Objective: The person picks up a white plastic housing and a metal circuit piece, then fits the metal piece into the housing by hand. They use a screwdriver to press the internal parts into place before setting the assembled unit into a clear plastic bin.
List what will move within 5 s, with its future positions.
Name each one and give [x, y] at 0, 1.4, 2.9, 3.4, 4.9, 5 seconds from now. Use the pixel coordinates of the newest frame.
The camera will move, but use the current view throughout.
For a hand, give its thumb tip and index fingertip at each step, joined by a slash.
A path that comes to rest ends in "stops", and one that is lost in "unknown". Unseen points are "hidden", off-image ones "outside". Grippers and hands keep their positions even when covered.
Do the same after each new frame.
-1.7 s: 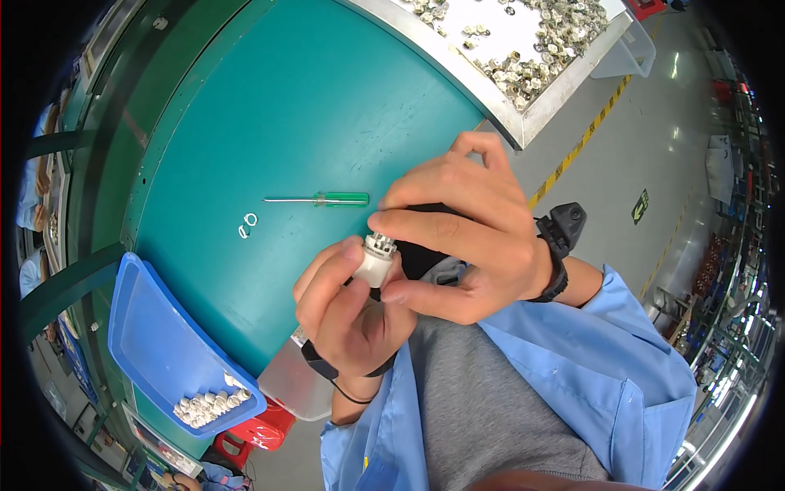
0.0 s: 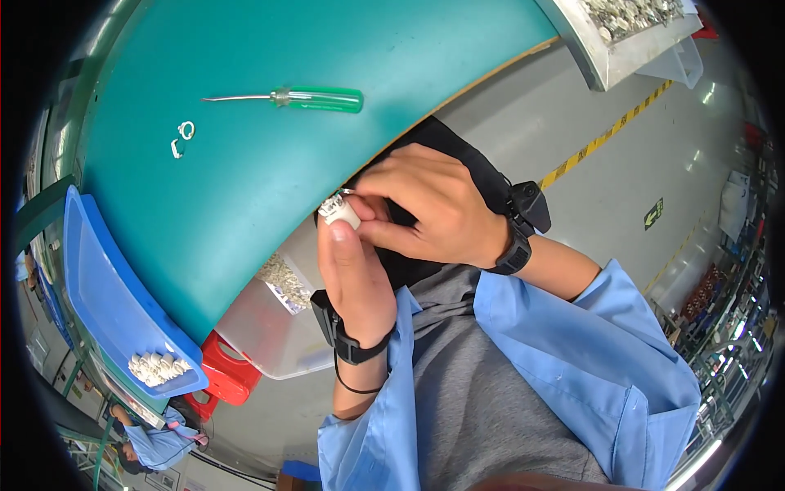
white plastic housing: [342, 217] [345, 242] hidden hidden hidden hidden
metal circuit piece: [331, 204] [333, 223] hidden hidden hidden hidden
left hand: [329, 230]/[369, 206] [331, 220]/[352, 202] unknown
right hand: [365, 228]/[358, 185] [355, 239]/[346, 199] outside outside unknown

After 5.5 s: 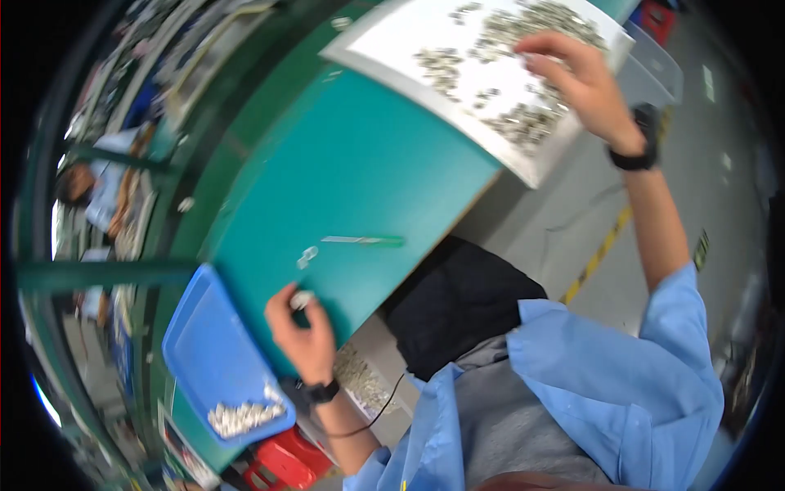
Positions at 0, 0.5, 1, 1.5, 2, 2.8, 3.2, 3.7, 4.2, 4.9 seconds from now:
white plastic housing: [300, 300] [311, 292] [317, 295] [318, 298] [314, 294] [375, 319] [376, 313] [368, 266] [340, 292] [350, 311]
metal circuit piece: hidden hidden hidden hidden hidden hidden [469, 71] [435, 127] [356, 283] [380, 308]
left hand: [312, 300]/[296, 285] [317, 294]/[304, 285] [325, 295]/[309, 283] [328, 298]/[311, 286] [321, 296]/[310, 285] [383, 323]/[364, 312] [386, 317]/[372, 301] [377, 265]/[380, 251] [364, 292]/[360, 269] [383, 326]/[369, 309]
right hand: [537, 63]/[520, 50] [211, 175]/[213, 167] [219, 210]/[227, 215] [158, 217]/[164, 211] [389, 78]/[380, 65] [485, 98]/[471, 91] [481, 74]/[475, 69] [446, 139]/[426, 90] [368, 280]/[334, 264] [393, 310]/[366, 311]

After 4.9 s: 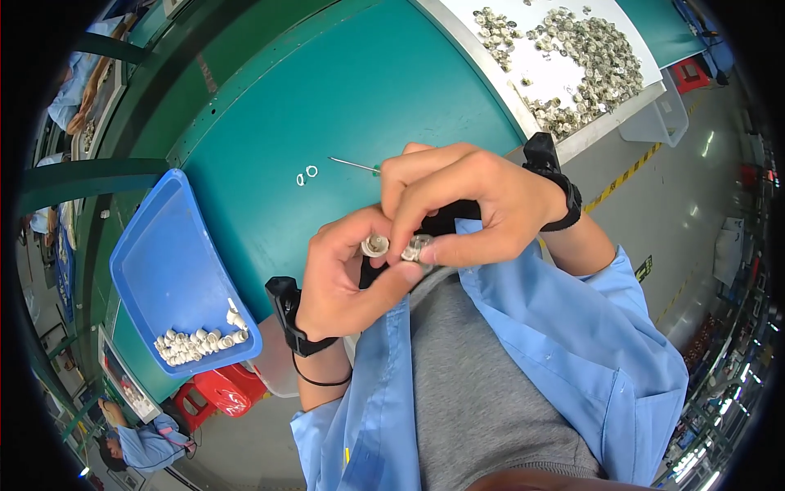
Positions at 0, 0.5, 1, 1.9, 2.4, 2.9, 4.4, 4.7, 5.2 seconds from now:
white plastic housing: [375, 245] [365, 245] [378, 256] [390, 258] [392, 258] [401, 272] [405, 254] [398, 249] [405, 258]
metal circuit piece: [416, 249] [386, 235] [399, 243] [412, 247] [414, 246] [418, 253] [401, 237] [395, 238] [398, 250]
left hand: [408, 267]/[400, 248] [382, 253]/[362, 225] [402, 267]/[372, 237] [417, 269]/[394, 242] [416, 264]/[394, 240] [426, 273]/[404, 255] [394, 253]/[401, 235] [388, 257]/[432, 251] [391, 257]/[420, 255]
right hand: [435, 254]/[406, 251] [410, 232]/[394, 225] [419, 245]/[404, 229] [432, 244]/[418, 235] [431, 242]/[417, 231] [430, 261]/[429, 248] [410, 242]/[412, 223] [411, 243]/[414, 233] [413, 266]/[407, 241]

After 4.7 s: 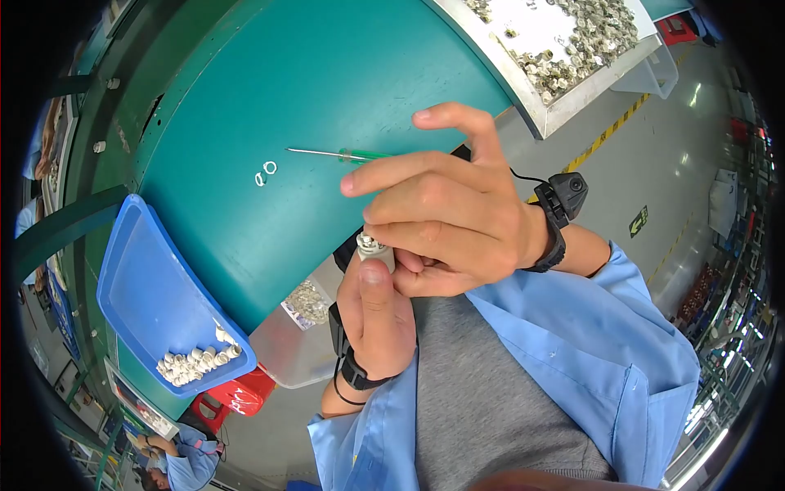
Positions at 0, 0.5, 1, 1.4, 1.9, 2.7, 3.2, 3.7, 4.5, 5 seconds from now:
white plastic housing: [375, 255] [388, 246] [374, 231] [375, 229] [378, 236] [456, 254] [471, 252] [462, 255] [442, 231] [450, 255]
metal circuit piece: [369, 242] [380, 238] [365, 224] [366, 224] [369, 230] hidden hidden hidden hidden hidden
left hand: [363, 270]/[417, 249] [373, 248]/[405, 241] [359, 238]/[390, 226] [363, 235]/[391, 218] [363, 243]/[395, 233] [467, 267]/[464, 245] [483, 264]/[468, 247] [472, 266]/[455, 255] [451, 242]/[429, 239] [457, 272]/[438, 263]
right hand: [390, 244]/[391, 235] [399, 253]/[389, 227] [385, 240]/[374, 214] [383, 239]/[374, 211] [385, 248]/[376, 214] [468, 255]/[450, 241] [478, 252]/[463, 239] [466, 256]/[452, 245] [455, 226]/[448, 219] [462, 247]/[454, 238]

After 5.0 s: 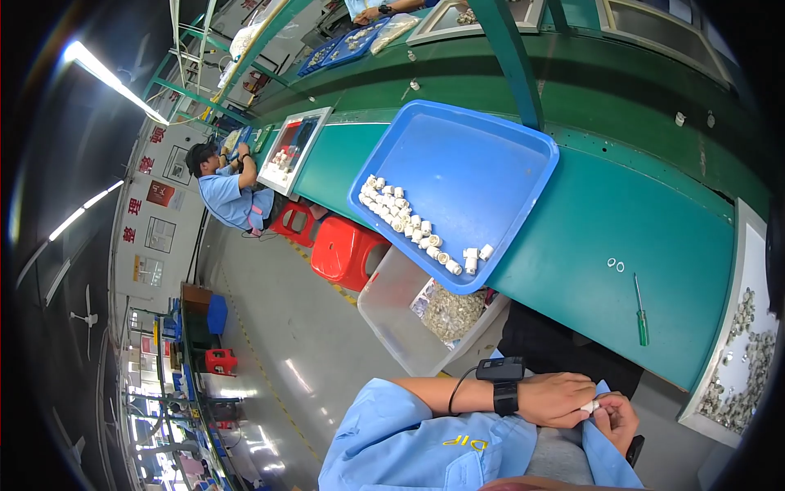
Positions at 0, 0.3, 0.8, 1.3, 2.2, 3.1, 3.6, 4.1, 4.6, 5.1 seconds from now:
white plastic housing: [589, 406] [580, 409] [582, 406] [590, 397] [603, 370] [626, 368] [592, 361] [595, 356] [593, 354] [588, 353]
metal circuit piece: hidden hidden hidden hidden [612, 369] [630, 363] [595, 354] [596, 349] [595, 348] [590, 345]
left hand: [580, 417]/[581, 402] [573, 418]/[570, 403] [572, 419]/[570, 404] [584, 407]/[580, 391] [603, 380]/[608, 377] [628, 363]/[631, 369] [593, 354]/[599, 370] [597, 350]/[604, 362] [596, 350]/[602, 359] [589, 346]/[597, 353]
right hand: [596, 412]/[600, 403] [585, 414]/[591, 407] [588, 412]/[592, 407] [596, 401]/[601, 395] [610, 382]/[619, 365] [630, 380]/[645, 364] [591, 373]/[606, 360] [591, 368]/[607, 356] [589, 364]/[603, 352] [584, 363]/[598, 348]

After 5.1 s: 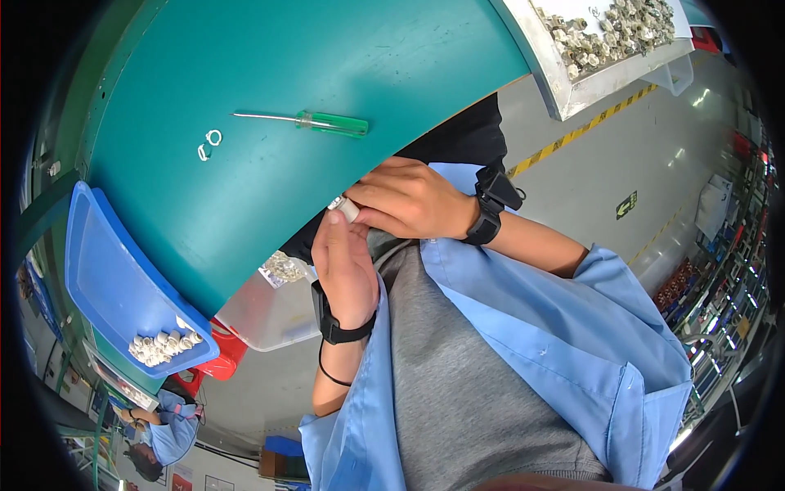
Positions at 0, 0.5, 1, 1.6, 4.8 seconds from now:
white plastic housing: [346, 210] [347, 206] [351, 208] [384, 272] hidden
metal circuit piece: [336, 203] [338, 201] [351, 223] [374, 262] hidden
left hand: [334, 211]/[356, 192] [337, 206]/[363, 204] [334, 210]/[360, 200] [360, 274]/[415, 260] [340, 272]/[340, 255]
right hand: [361, 215]/[349, 188] [356, 215]/[347, 188] [359, 218]/[349, 190] [381, 272]/[368, 231] unknown

